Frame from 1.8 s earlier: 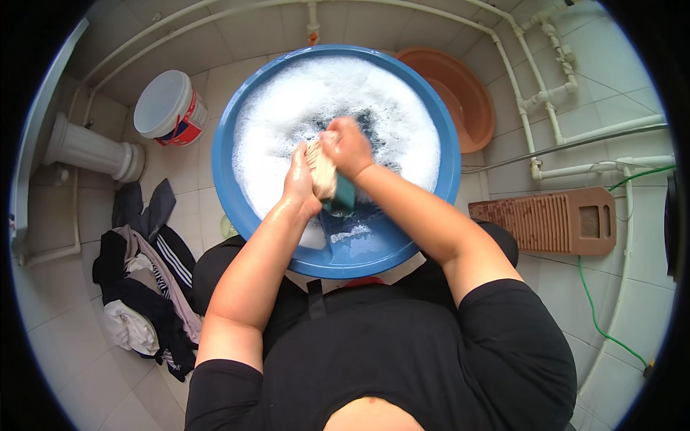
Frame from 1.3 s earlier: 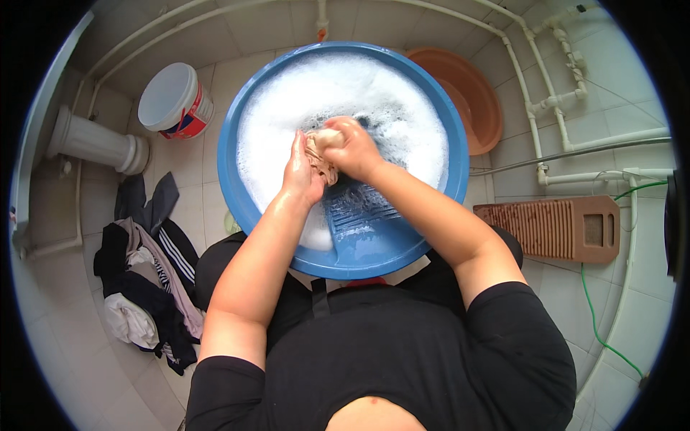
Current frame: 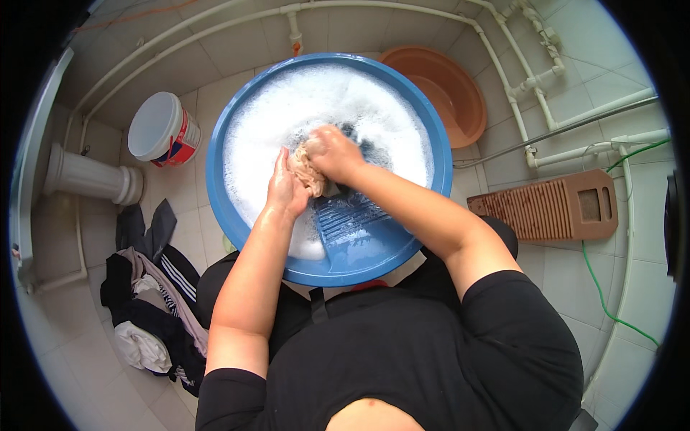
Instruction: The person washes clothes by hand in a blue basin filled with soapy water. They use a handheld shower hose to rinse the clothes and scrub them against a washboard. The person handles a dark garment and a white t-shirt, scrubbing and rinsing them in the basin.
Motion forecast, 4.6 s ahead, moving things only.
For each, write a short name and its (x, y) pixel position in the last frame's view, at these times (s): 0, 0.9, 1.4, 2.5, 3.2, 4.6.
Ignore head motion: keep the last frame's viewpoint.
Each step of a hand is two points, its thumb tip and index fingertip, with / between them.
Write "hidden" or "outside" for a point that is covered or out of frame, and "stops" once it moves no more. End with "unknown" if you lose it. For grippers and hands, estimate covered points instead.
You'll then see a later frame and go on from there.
small beige and teal garment: (308, 170) (310, 171) (296, 158) (306, 158) (316, 154) (322, 181)
left hand: (282, 149)/(308, 146) (274, 152)/(306, 146) (283, 152)/(311, 150) (278, 153)/(296, 147) (297, 142)/(303, 137) (313, 162)/(324, 162)
right hand: (311, 153)/(316, 137) (315, 136)/(324, 131) (293, 166)/(294, 148) (326, 164)/(323, 140) (338, 139)/(333, 132) (312, 179)/(319, 172)

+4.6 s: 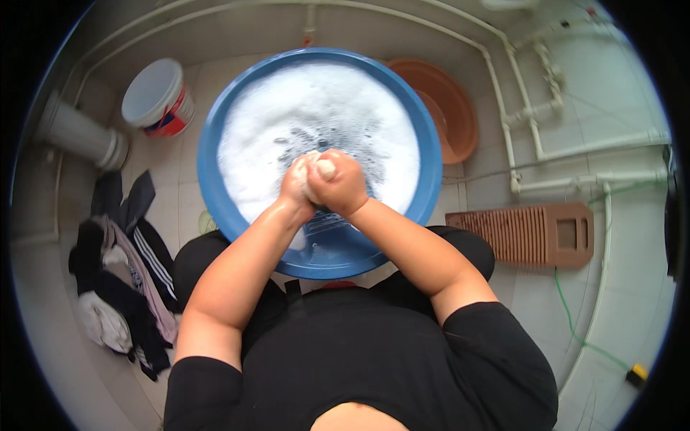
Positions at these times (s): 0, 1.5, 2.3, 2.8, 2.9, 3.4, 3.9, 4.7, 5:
black pants with white stripes: (154, 256) (157, 272) (166, 256) (198, 270) (207, 289) (196, 298) stops
bundle of dark and pink clothes: (121, 289) (121, 289) (121, 289) (121, 289) (121, 289) (130, 296) (122, 298) (163, 281) (165, 282)
white t-shirt: (103, 321) (103, 321) (103, 321) (103, 321) (103, 321) (103, 321) (103, 321) (169, 329) (149, 351)
left hand: (312, 153)/(323, 155) (189, 290)/(185, 297) (184, 287)/(174, 288) (244, 299)/(236, 295) (256, 324)/(252, 320) (153, 298)/(152, 325) (136, 314)/(139, 309) (249, 317)/(263, 317) (233, 326)/(221, 324)
right hand: (311, 168)/(319, 163) (321, 120)/(316, 118) (267, 112)/(270, 113) (262, 130)/(263, 130) (263, 131)/(264, 132) (255, 124)/(259, 124) (260, 128)/(264, 130) (262, 157)/(264, 156) (280, 152)/(278, 151)

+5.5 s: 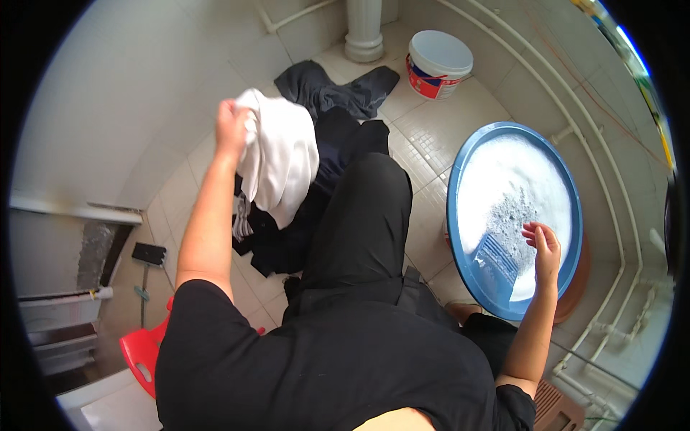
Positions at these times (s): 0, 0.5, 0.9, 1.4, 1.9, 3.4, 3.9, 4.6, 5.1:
white t-shirt: (276, 153) (578, 165) (583, 255) (565, 263) (570, 307) (545, 266) (566, 265) (576, 215) (591, 277)
left hand: (245, 108)/(240, 104) (597, 66)/(608, 98) (572, 175)/(566, 153) (537, 253)/(536, 226) (531, 156)/(522, 136) (481, 231)/(489, 223) (534, 281)/(531, 286) (557, 128)/(561, 125) (483, 317)/(489, 314)
right hand: (538, 228)/(531, 225) (552, 198)/(576, 172) (659, 252)/(654, 238) (633, 240)/(623, 226) (592, 357)/(577, 340) (529, 239)/(527, 254) (587, 266)/(586, 255) (609, 307)/(611, 295) (517, 245)/(529, 230)

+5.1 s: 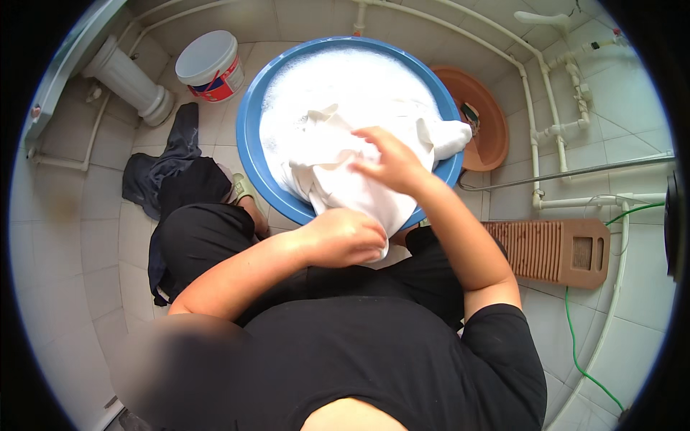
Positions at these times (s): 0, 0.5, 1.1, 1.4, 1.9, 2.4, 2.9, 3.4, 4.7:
white t-shirt: (350, 172) (425, 135) (391, 143) (370, 145) (382, 140) (384, 161) (363, 150) (373, 154) (354, 127)
left hand: (374, 255)/(379, 247) (325, 189)/(316, 174) (318, 169)/(298, 153) (289, 139)/(291, 135) (369, 146)/(378, 141) (359, 127)/(363, 131) (233, 86)/(232, 85) (327, 178)/(321, 160) (321, 148)/(322, 115)
right hand: (355, 160)/(357, 135) (523, 137)/(524, 122) (341, 167)/(359, 163) (424, 84)/(408, 76) (447, 77)/(404, 53) (424, 152)/(386, 108) (395, 176)/(379, 158) (426, 168)/(429, 160) (395, 138)/(396, 106)

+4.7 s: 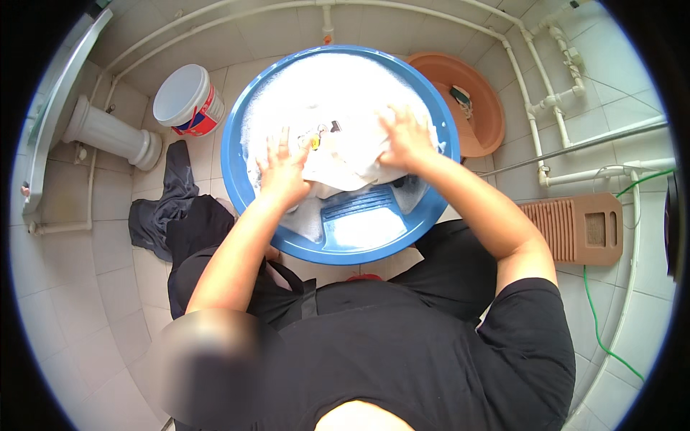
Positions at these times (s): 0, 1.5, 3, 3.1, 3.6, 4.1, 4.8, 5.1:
white t-shirt: (340, 145) (330, 155) (336, 165) (350, 153) (350, 152) (336, 146) stops
left hand: (310, 174)/(304, 139) (326, 184)/(322, 171) (314, 152)/(335, 147) (313, 150)/(334, 147) (330, 153)/(300, 128) (311, 144)/(317, 126) (312, 154)/(328, 151) (317, 151)/(330, 154)
right hand: (384, 148)/(379, 113) (356, 167)/(353, 141) (315, 152)/(319, 149) (308, 157)/(313, 154) (388, 110)/(397, 108) (347, 127)/(354, 127) (304, 161)/(312, 167) (310, 168)/(321, 177)

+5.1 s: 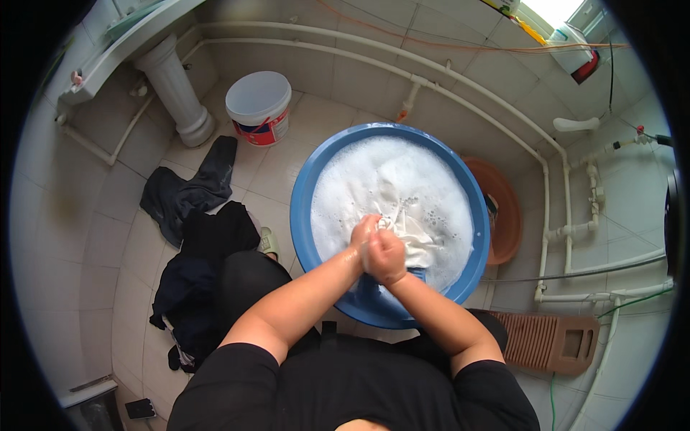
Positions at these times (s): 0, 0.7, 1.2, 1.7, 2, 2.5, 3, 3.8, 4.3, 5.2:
white t-shirt: (394, 221) (385, 237) (385, 231) (388, 237) (392, 241) (374, 241) (411, 240) (397, 242) (390, 237) (390, 233)
left hand: (374, 218)/(383, 224) (346, 247)/(344, 240) (373, 242)/(359, 233) (369, 249)/(360, 235) (382, 226)/(377, 204) (386, 297)/(385, 291) (372, 257)/(364, 232) (391, 251)/(397, 238) (368, 210)/(387, 220) (404, 224)/(408, 234)
right hand: (372, 233)/(377, 243) (407, 214)/(416, 208) (408, 201)/(409, 202) (412, 211)/(417, 208) (424, 222)/(426, 227) (417, 230)/(426, 216) (479, 204)/(479, 196) (435, 246)/(441, 221) (364, 256)/(374, 252) (414, 206)/(412, 214)

